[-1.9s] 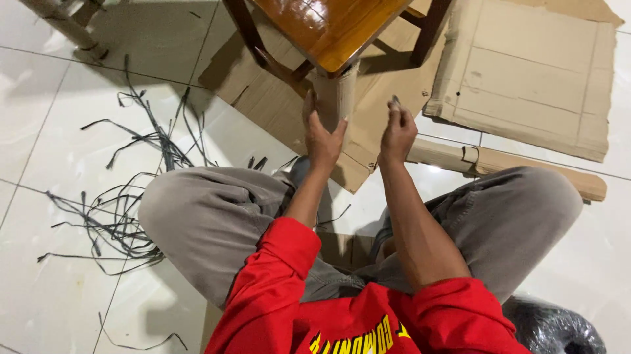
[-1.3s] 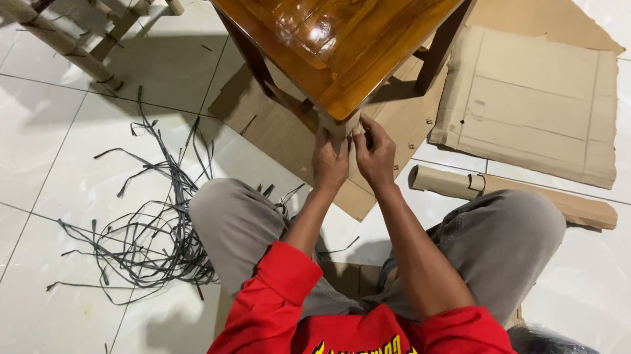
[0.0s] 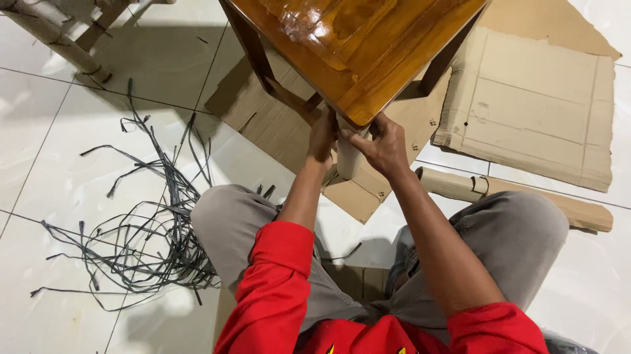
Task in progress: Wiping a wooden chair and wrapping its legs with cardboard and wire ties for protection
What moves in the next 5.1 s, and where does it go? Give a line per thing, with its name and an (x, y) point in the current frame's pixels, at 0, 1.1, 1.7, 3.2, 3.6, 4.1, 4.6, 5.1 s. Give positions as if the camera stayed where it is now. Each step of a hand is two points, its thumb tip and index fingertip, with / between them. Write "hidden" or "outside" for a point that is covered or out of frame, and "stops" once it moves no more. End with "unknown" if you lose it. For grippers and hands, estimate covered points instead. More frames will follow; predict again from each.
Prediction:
black wire tie: hidden (310, 148) (327, 146) (354, 157) (355, 160) (348, 149) stops
cardboard leg sleeve: (348, 152) (384, 157) (395, 167) (377, 164) stops
left hand: (333, 96)/(344, 115) (339, 128)/(337, 134) (341, 134)/(343, 134) (358, 142)/(355, 142) (357, 150)/(351, 146) (353, 153)/(352, 151) (351, 159)/(351, 157) (342, 160)/(340, 155)
right hand: (342, 133)/(365, 132) (347, 132)/(364, 128) (357, 133)/(378, 115) (352, 163)/(352, 165) (361, 167)/(360, 172) (353, 141)/(354, 144) (353, 140)/(352, 146) (359, 140)/(356, 145)

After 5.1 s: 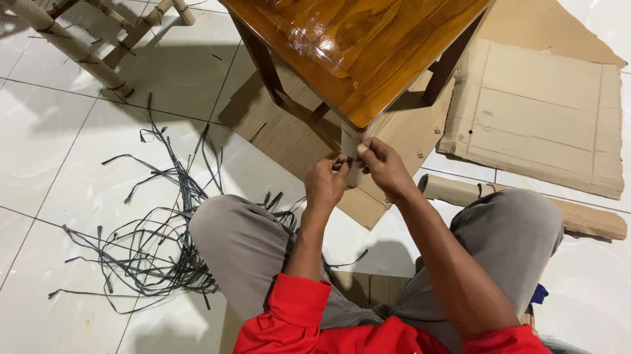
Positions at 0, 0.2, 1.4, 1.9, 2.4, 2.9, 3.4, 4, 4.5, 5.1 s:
black wire tie: (352, 159) (351, 155) (350, 151) (355, 155) (358, 152) (360, 153) (358, 152) (362, 152) stops
left hand: (344, 167)/(343, 163) (345, 162)/(344, 157) (348, 149)/(347, 151) (355, 150)/(352, 150) (344, 146)/(347, 147) (351, 148)/(351, 146) (350, 149)/(351, 147) (351, 150)/(354, 147) (353, 151)/(354, 148) (360, 160)/(362, 156)
right hand: (360, 148)/(358, 153) (359, 150)/(358, 154) (364, 163)/(356, 155) (362, 164)/(361, 162) (362, 158)/(363, 156) (364, 157)/(369, 150) stops

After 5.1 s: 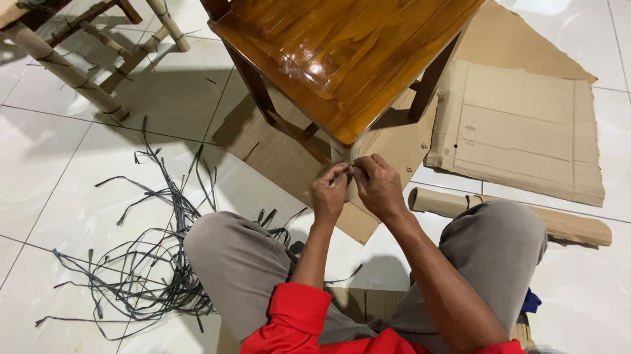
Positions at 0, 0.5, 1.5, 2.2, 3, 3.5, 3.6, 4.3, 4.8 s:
black wire tie: (349, 165) (346, 163) (348, 159) (341, 154) (339, 160) (344, 158) stops
left hand: (346, 174)/(349, 169) (340, 167)/(339, 166) (342, 175)/(342, 174) (328, 163)/(325, 168) (331, 163)/(326, 167) (341, 159)/(339, 156) (344, 159)/(342, 154) (344, 161)/(341, 156) (340, 162)/(340, 159)
right hand: (354, 170)/(354, 168) (357, 170)/(356, 163) (363, 151)/(364, 150) (356, 157)/(356, 158) (347, 160)/(343, 155) (354, 161)/(348, 159) (353, 162)/(347, 159) (349, 162)/(356, 162) (352, 162)/(348, 160)

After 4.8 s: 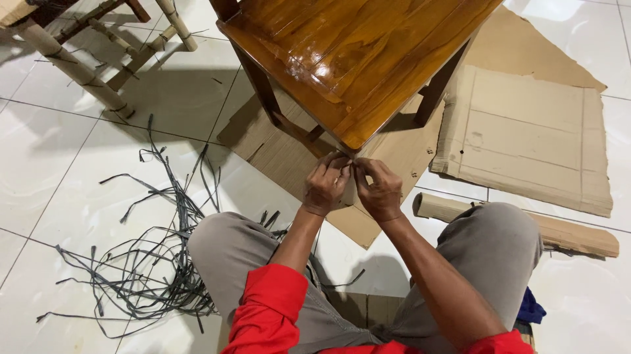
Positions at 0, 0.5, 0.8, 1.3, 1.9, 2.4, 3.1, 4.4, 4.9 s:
left hand: (347, 164)/(346, 161) (352, 161)/(347, 157) (351, 165)/(346, 164) (353, 165)/(346, 165) (355, 163)/(341, 161) (357, 156)/(342, 157) (344, 201)/(341, 200) (436, 275)/(437, 272) (414, 261)/(415, 258)
right hand: (359, 165)/(356, 163) (355, 168)/(354, 165) (356, 171)/(355, 167) (355, 171)/(354, 166) (367, 170)/(366, 166) (364, 175)/(365, 175) (360, 231)/(359, 232) (455, 284)/(462, 276) (451, 266)/(453, 264)

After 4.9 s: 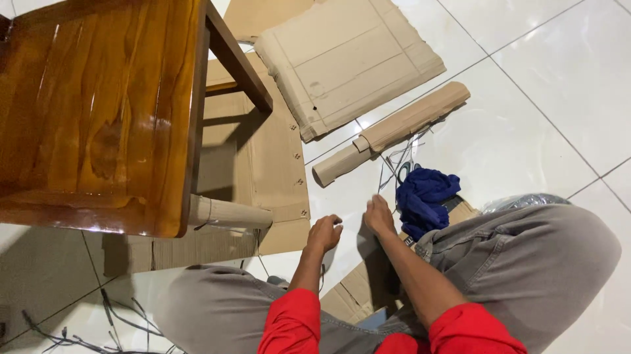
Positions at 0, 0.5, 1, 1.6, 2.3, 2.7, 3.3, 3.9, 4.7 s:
black wire tie: (382, 179) (382, 179) (382, 179) (382, 179) (328, 206) (302, 197) (335, 203) (341, 236) (341, 236)
black wire tie: (393, 163) (393, 163) (393, 163) (393, 163) (393, 163) (393, 163) (393, 163) (369, 151) (341, 237)
left hand: (339, 226)/(340, 221) (334, 224)/(334, 220) (334, 223)/(335, 219) (333, 224)/(334, 219) (328, 199)/(326, 199) (317, 197)/(317, 198) (340, 226)/(341, 219) (338, 222)/(331, 210) (337, 208)/(334, 202)
right hand: (369, 199)/(373, 194) (368, 209)/(374, 202) (346, 203)/(345, 199) (373, 214)/(378, 200) (333, 213)/(330, 210) (360, 203)/(359, 201) (368, 177)/(371, 166) (355, 201)/(356, 190) (356, 199)/(352, 197)

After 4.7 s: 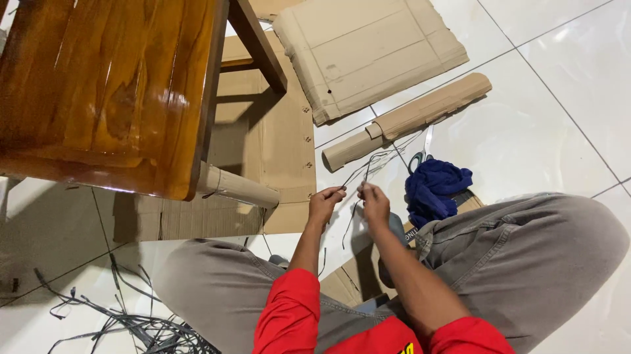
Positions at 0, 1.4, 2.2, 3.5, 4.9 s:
black wire tie: (355, 175) (332, 184) (319, 175) (262, 215) (237, 176)
left hand: (345, 194)/(343, 188) (318, 175)/(318, 175) (322, 178)/(322, 177) (256, 209)/(258, 210) (207, 190)/(209, 188)
right hand: (365, 186)/(361, 185) (385, 194)/(383, 194) (344, 182)/(346, 169) (276, 219)/(274, 209) (228, 174)/(227, 176)

